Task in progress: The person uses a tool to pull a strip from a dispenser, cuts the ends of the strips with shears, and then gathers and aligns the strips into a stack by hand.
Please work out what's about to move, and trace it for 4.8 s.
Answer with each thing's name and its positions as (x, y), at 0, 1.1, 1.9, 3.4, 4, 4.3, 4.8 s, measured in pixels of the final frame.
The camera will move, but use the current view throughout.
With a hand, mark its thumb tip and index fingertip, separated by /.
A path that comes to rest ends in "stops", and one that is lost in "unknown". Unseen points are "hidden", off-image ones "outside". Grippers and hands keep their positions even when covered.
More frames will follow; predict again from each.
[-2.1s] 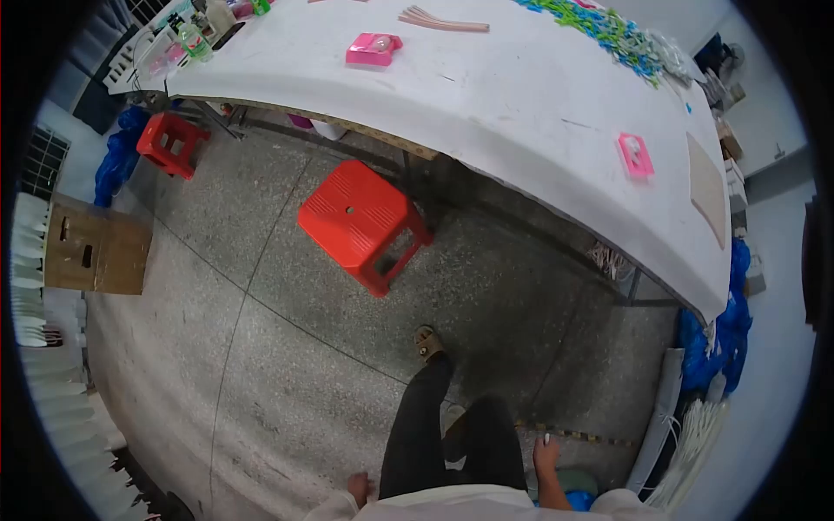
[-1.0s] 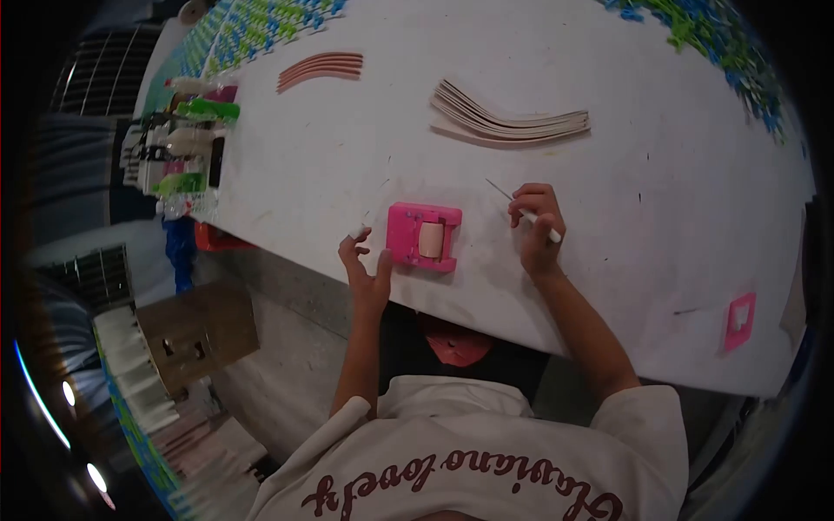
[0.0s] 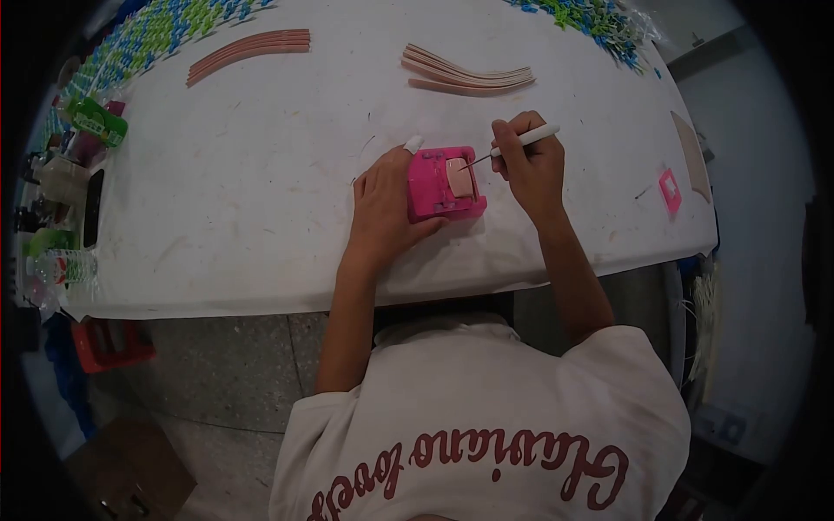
left hand: (439, 223)/(412, 145) (438, 220)/(427, 162) (442, 220)/(431, 157) (442, 221)/(429, 156) (442, 223)/(424, 162) (441, 222)/(427, 160) (442, 221)/(431, 164)

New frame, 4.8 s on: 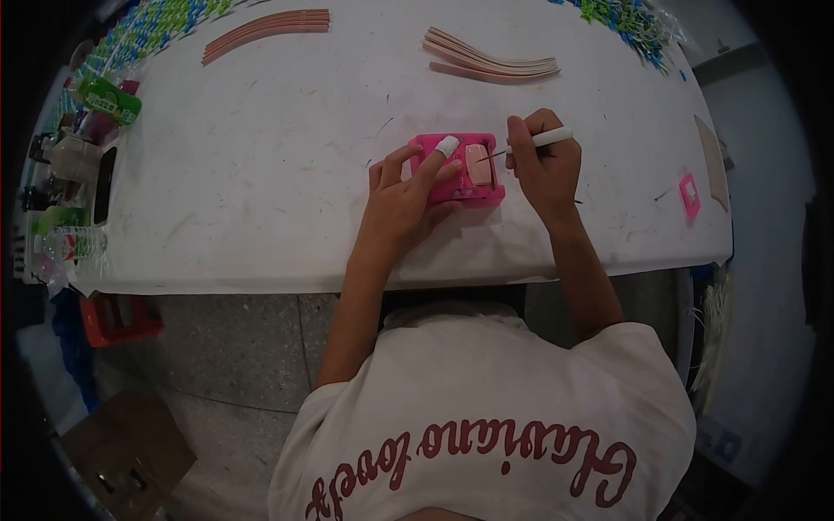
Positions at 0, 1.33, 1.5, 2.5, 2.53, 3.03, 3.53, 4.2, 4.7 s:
left hand: (457, 208)/(448, 148) (455, 208)/(425, 135) (454, 206)/(441, 147) (458, 206)/(447, 140) (458, 206)/(447, 140) (458, 205)/(450, 140) (456, 204)/(452, 150) (462, 207)/(448, 135) (460, 209)/(451, 135)

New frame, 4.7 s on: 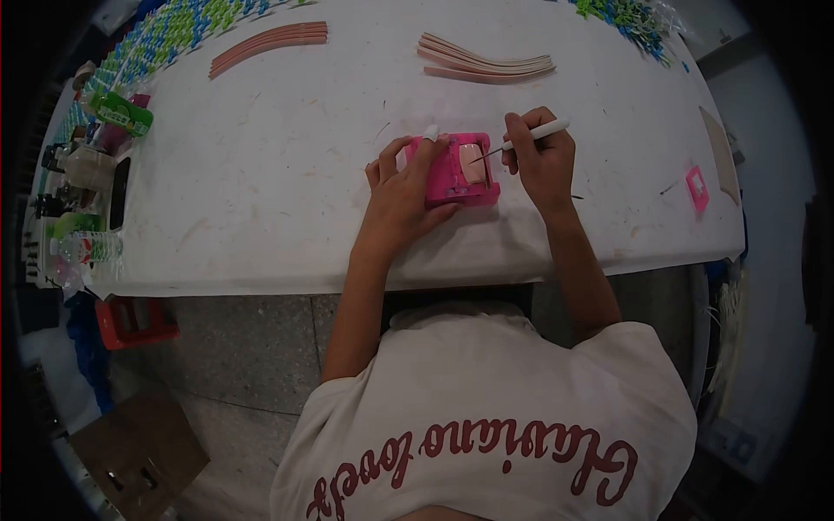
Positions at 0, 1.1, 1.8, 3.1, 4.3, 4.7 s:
white-handled metal pick tool: hidden (525, 137) (532, 137) (548, 152) (550, 153) (561, 119)
left hand: (456, 208)/(441, 136) (451, 206)/(421, 133) (452, 207)/(424, 135) (450, 207)/(431, 136) (451, 207)/(427, 139) (454, 195)/(421, 123)

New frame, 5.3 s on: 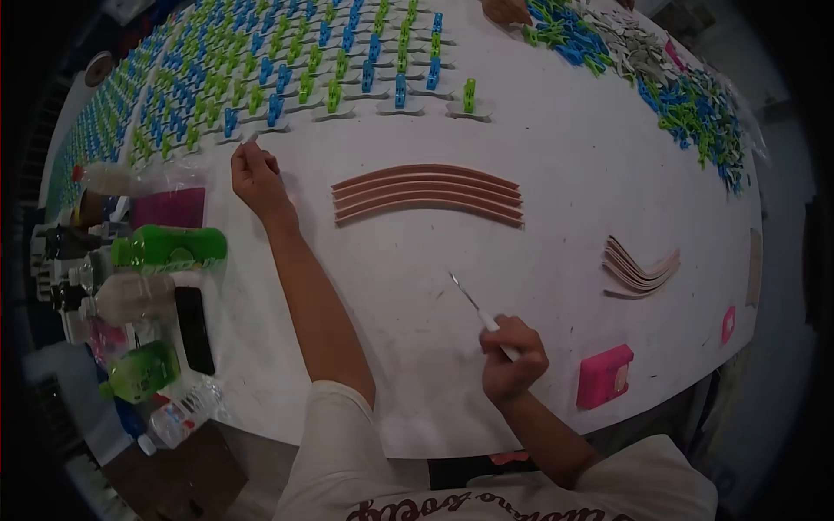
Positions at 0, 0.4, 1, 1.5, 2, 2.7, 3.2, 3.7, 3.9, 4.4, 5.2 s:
white-handled metal pick tool: (485, 318) (381, 248) (404, 236) (439, 221) (570, 328) (650, 449) (631, 458) hidden hidden hidden hidden
left hand: (251, 146)/(258, 143) (267, 131)/(280, 138) (267, 134)/(278, 138) (264, 138)/(267, 139) (249, 143)/(258, 147) (644, 330)/(658, 292) (645, 332)/(663, 298) (601, 357)/(610, 325) (507, 387)/(494, 357) (496, 392)/(479, 365) (490, 390)/(476, 364)
right hand: (528, 354)/(493, 331) (393, 272)/(376, 257) (408, 268)/(396, 248) (431, 259)/(434, 237) (557, 346)/(559, 337) (640, 454)/(641, 448) (628, 457)/(627, 452) (606, 436)/(601, 435) (605, 429)/(604, 426) (628, 417)/(621, 415) (619, 418)/(612, 417)

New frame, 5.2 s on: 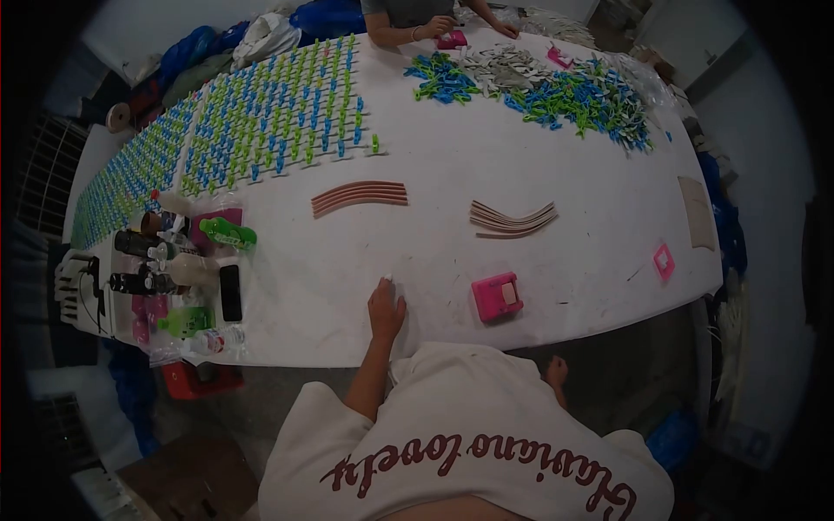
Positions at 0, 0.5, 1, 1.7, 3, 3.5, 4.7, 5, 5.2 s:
white-handled metal pick tool: hidden hidden hidden (582, 314) (528, 284) (532, 284) (497, 316) (505, 314) (521, 304)
right hand: (555, 354)/(552, 357) (555, 354)/(551, 358) (554, 354)/(553, 357) (572, 318)/(577, 309) (520, 300)/(518, 283) (523, 297)/(521, 283) (488, 333)/(486, 321) (505, 331)/(509, 312) (520, 315)/(529, 299)

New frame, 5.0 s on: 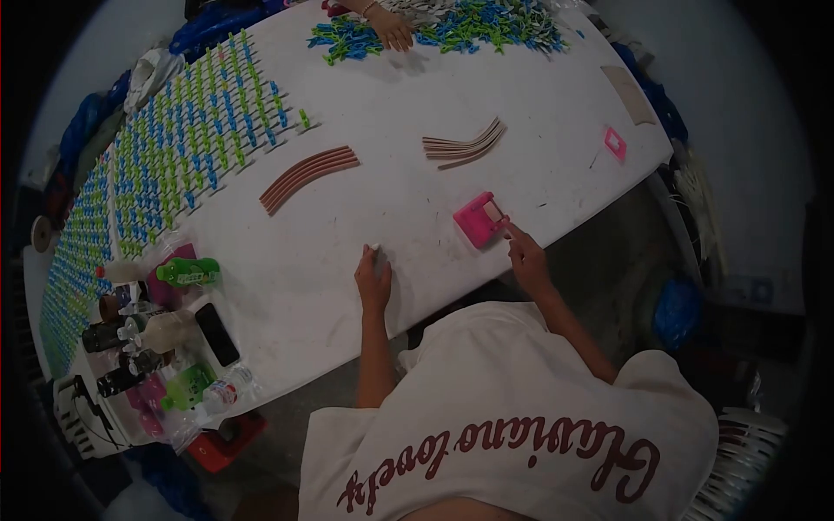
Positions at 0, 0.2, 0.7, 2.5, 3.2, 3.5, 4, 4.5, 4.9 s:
white-handled metal pick tool: (504, 227) (512, 214) (526, 209) stops
right hand: (511, 242)/(508, 222) (515, 224)/(517, 207) (529, 220)/(533, 215) (529, 218)/(532, 209) stops

